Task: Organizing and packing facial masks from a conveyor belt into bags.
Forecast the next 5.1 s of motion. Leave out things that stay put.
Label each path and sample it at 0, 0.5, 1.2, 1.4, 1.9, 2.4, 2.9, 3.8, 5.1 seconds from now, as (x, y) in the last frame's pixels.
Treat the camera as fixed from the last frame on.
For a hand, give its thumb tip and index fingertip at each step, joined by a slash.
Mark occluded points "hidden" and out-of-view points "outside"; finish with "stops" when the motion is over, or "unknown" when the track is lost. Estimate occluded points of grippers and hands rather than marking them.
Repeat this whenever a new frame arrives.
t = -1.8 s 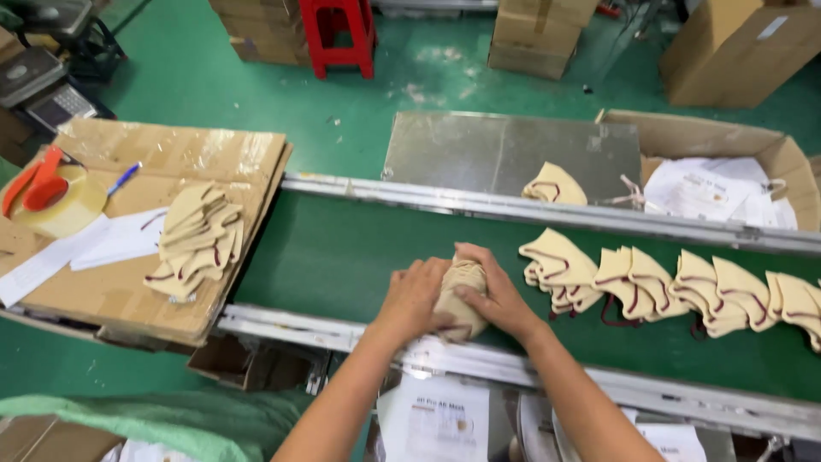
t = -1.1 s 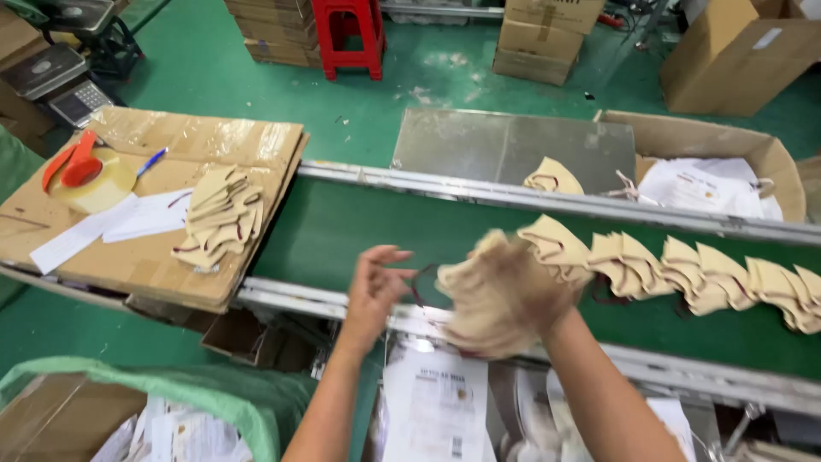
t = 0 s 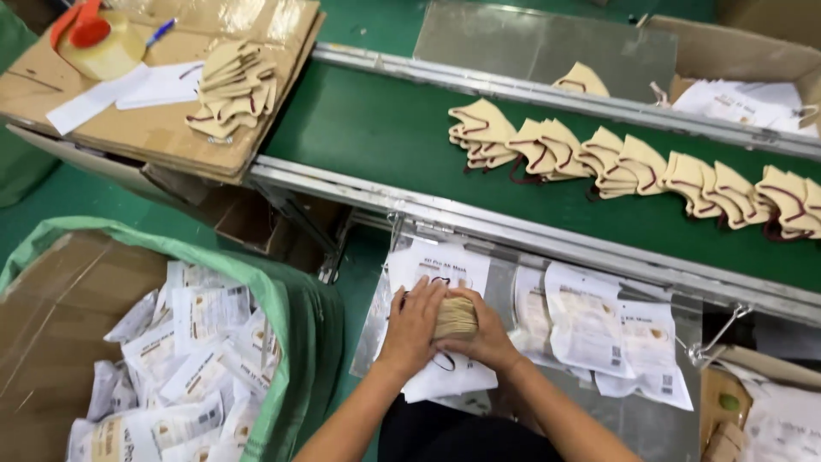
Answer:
stack of beige masks: (455, 317) (501, 294) (506, 275) (513, 271) (539, 282) (496, 259) (517, 301) hidden hidden
white printed mask pouch: (439, 285) (431, 336) (477, 334) (493, 323) (487, 313) (491, 319) (503, 328) (499, 340) (610, 282)
stack of beige masks: (549, 149) (549, 149) (549, 149) (549, 149) (549, 149) (549, 149) (549, 149) (549, 149) (431, 101)
left hand: (446, 344)/(442, 286) (438, 277)/(435, 267) (480, 316)/(478, 298) (485, 315)/(484, 303) (498, 312)/(507, 301) (503, 295)/(485, 240) (521, 321)/(507, 284) (499, 295)/(493, 291) (370, 123)/(346, 118)
right hand: (438, 343)/(449, 290) (499, 298)/(495, 278) (502, 300)/(504, 265) (515, 286)/(517, 254) (542, 271)/(529, 241) (517, 297)/(498, 273) (533, 329)/(523, 317) (516, 328)/(511, 314) (544, 176)/(558, 159)

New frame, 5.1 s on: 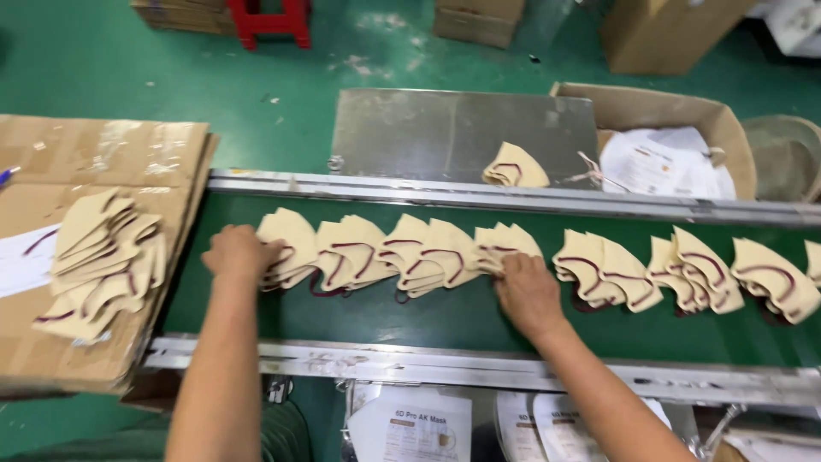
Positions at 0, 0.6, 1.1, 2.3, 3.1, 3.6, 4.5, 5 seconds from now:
stack of beige masks: (353, 253) (323, 254) (337, 251) (439, 316) (401, 314) (430, 298) outside outside
left hand: (285, 242)/(253, 239) (289, 247)/(261, 240) (311, 242)/(313, 251) (433, 336)/(424, 263) (401, 343)/(382, 261) (379, 329)/(336, 272) outside/(410, 438) outside/(403, 455)
right hand: (498, 280)/(509, 259) (409, 250)/(413, 230) (371, 274)/(379, 231) (426, 327)/(430, 260) (385, 342)/(404, 259) (418, 287)/(415, 275) outside/(411, 451) outside/(442, 456)

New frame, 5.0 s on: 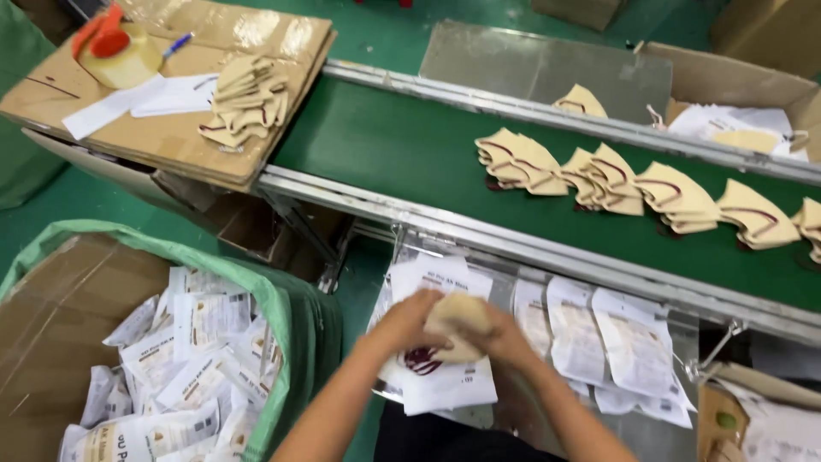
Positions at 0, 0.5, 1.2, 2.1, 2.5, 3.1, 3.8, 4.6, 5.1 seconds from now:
stack of beige masks: (455, 327) (561, 266) (510, 275) (496, 249) (519, 250) (516, 289) hidden hidden hidden
white printed mask pouch: (436, 289) (455, 323) (582, 345) (507, 324) (506, 311) (494, 339) (515, 346) (505, 338) (617, 316)
left hand: (439, 318)/(437, 285) (438, 281)/(437, 279) (471, 322)/(474, 310) (498, 311)/(500, 303) (508, 301)/(513, 279) (510, 317)/(489, 275) (522, 337)/(511, 307) (505, 297)/(501, 297) (418, 128)/(391, 111)
right hand: (463, 334)/(467, 295) (567, 277)/(575, 244) (498, 305)/(508, 271) (520, 263)/(516, 237) (535, 286)/(514, 249) (533, 316)/(523, 302) (536, 341)/(526, 327) (523, 338)/(518, 322) (656, 290)/(672, 278)

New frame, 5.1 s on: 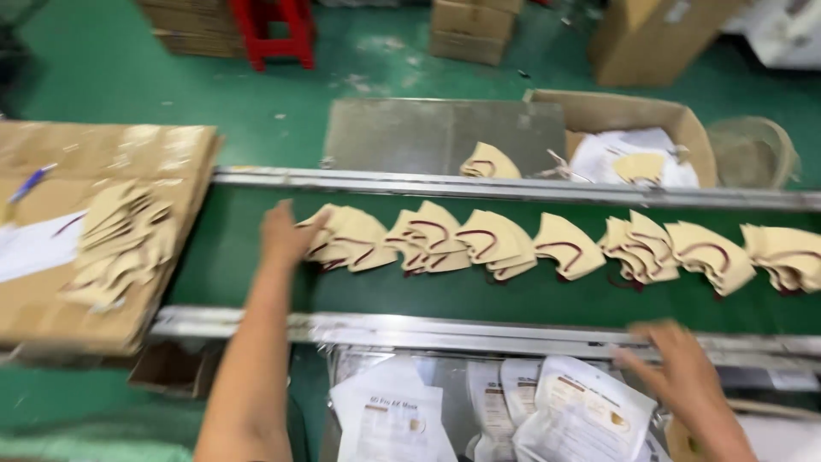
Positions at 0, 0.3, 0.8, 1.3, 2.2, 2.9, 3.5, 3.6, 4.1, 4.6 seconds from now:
stack of beige masks: (427, 239) (427, 239) (427, 239) (374, 224) (465, 249) (492, 267) (509, 273) (506, 281) (501, 276) (503, 262)
small bunch of beige masks: (568, 246) (541, 240) (504, 230) (581, 316) outside stops
left hand: (330, 224)/(298, 209) (336, 243)/(285, 226) (293, 255)/(259, 251) (346, 211)/(346, 204) (458, 246)/(437, 226) (470, 241)/(449, 228) (495, 316)/(493, 234) (495, 312)/(489, 242) (490, 295)/(492, 239) (426, 266)/(413, 243)
right hand: (606, 355)/(618, 335) (541, 264)/(546, 241) (520, 232)/(521, 228) (766, 382)/(739, 353) (471, 287)/(479, 245) (477, 301)/(488, 267) (494, 301)/(523, 222) (492, 297)/(509, 227) (484, 290)/(498, 238) (517, 231)/(509, 229)

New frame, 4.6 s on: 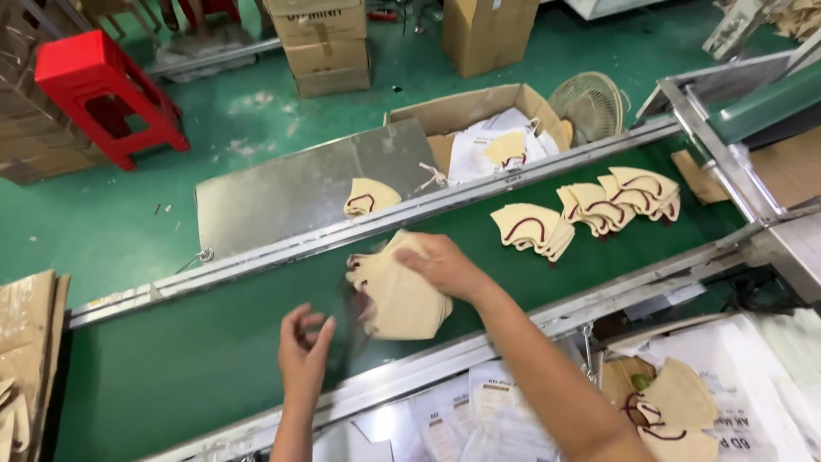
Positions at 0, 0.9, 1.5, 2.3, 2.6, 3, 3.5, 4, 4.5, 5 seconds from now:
stack of beige masks: (400, 290) (428, 325) (434, 335) (407, 298) (391, 322) (433, 325) (470, 348) (432, 387) (402, 418) (433, 390)
left hand: (332, 322)/(311, 304) (423, 337)/(405, 292) (424, 325)/(409, 302) (399, 331)/(385, 273) (373, 352)/(366, 290) outside outside outside outside outside
right hand: (405, 252)/(399, 252) (418, 323)/(419, 291) (428, 327)/(416, 291) (400, 335)/(393, 274) (382, 346)/(370, 301) (433, 326)/(423, 307) (484, 365)/(486, 322) (455, 409)/(451, 358) outside/(424, 420) (458, 443)/(444, 395)

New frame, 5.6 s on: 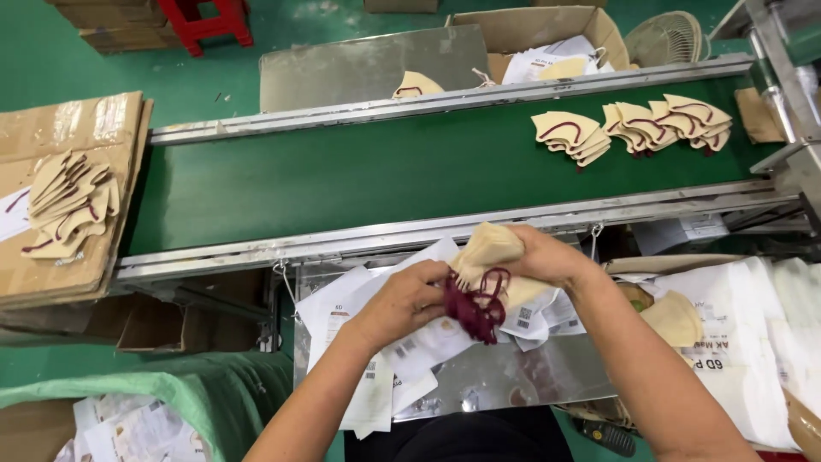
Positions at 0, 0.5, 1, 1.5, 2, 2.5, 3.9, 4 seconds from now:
white printed mask pouch: (532, 308) (532, 308) (532, 308) (532, 308) (532, 308) (532, 308) (539, 293) (521, 291)
stack of beige masks: (490, 275) (448, 244) (455, 265) (471, 301) hidden hidden hidden hidden
white printed mask pouch: (430, 327) (413, 286) (438, 315) (464, 325) (462, 324) (472, 320) (439, 293) (442, 295)
left hand: (450, 312)/(459, 296) (450, 298)/(451, 289) (447, 293)/(427, 256) (461, 312)/(445, 287) (442, 299)/(437, 297) (443, 294)/(437, 301) (419, 290)/(427, 291) (430, 294)/(430, 294)
right hand: (488, 266)/(472, 243) (459, 259)/(453, 218) (478, 292)/(453, 261) (478, 314)/(468, 307) (462, 299)/(466, 279) (449, 312)/(458, 301) (552, 295)/(564, 287) (534, 293)/(550, 283)

